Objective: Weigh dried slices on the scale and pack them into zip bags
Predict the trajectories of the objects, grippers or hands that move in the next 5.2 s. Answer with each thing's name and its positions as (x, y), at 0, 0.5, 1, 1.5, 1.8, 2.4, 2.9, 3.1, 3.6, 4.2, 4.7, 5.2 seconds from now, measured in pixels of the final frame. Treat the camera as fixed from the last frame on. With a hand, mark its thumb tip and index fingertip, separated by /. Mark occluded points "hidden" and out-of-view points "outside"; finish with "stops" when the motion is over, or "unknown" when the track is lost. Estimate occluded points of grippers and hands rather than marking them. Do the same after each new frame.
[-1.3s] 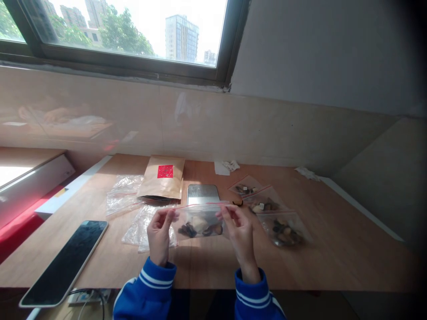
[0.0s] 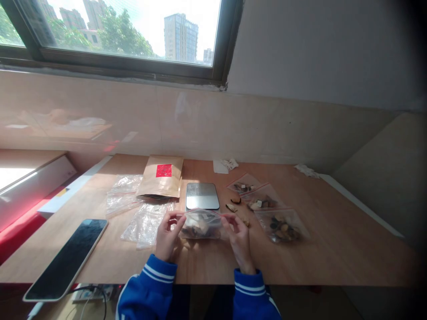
clear zip bag of dried slices: (200, 227) (201, 227) (201, 227) (201, 229) (201, 229) (200, 231) (200, 232) (199, 233) (200, 234) (201, 234) (202, 233) (251, 235)
left hand: (185, 218)/(182, 216) (183, 218)/(181, 218) (187, 220)/(186, 218) (191, 221)/(191, 220) (190, 221)/(191, 222) (191, 223)/(192, 224) (192, 225)/(192, 224) (191, 224)/(190, 225) (196, 228)/(196, 228) (199, 227)/(199, 226) (202, 225)/(200, 226) (186, 209)/(198, 211)
right hand: (223, 219)/(222, 218) (225, 218)/(224, 217) (221, 219)/(220, 218) (219, 221)/(215, 218) (216, 222)/(214, 221) (214, 224)/(211, 222) (210, 224)/(210, 226) (210, 224)/(208, 226) (207, 229)/(205, 228) (205, 227)/(203, 227) (207, 224)/(205, 227) (265, 213)/(258, 210)

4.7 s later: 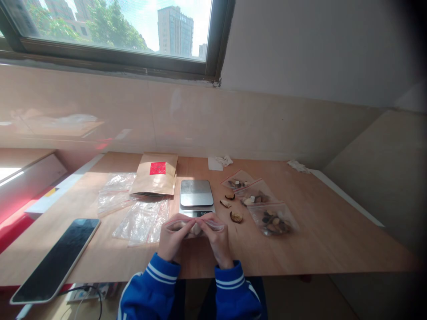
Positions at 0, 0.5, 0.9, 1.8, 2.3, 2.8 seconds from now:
clear zip bag of dried slices: (195, 229) (243, 230) (277, 234) (283, 233) stops
bunch of loose dried slices: (230, 206) (230, 206) (230, 206) (228, 200) (229, 196) (191, 184)
left hand: (195, 222)/(194, 223) (179, 207)/(192, 208) (145, 199)/(147, 189) (142, 172)/(142, 169) (142, 171)/(139, 166) (147, 179)/(146, 175)
right hand: (200, 221)/(198, 224) (257, 208)/(250, 206) (279, 213)/(294, 205) (224, 204)/(222, 193) (226, 197)/(224, 194) (191, 186)/(189, 182)

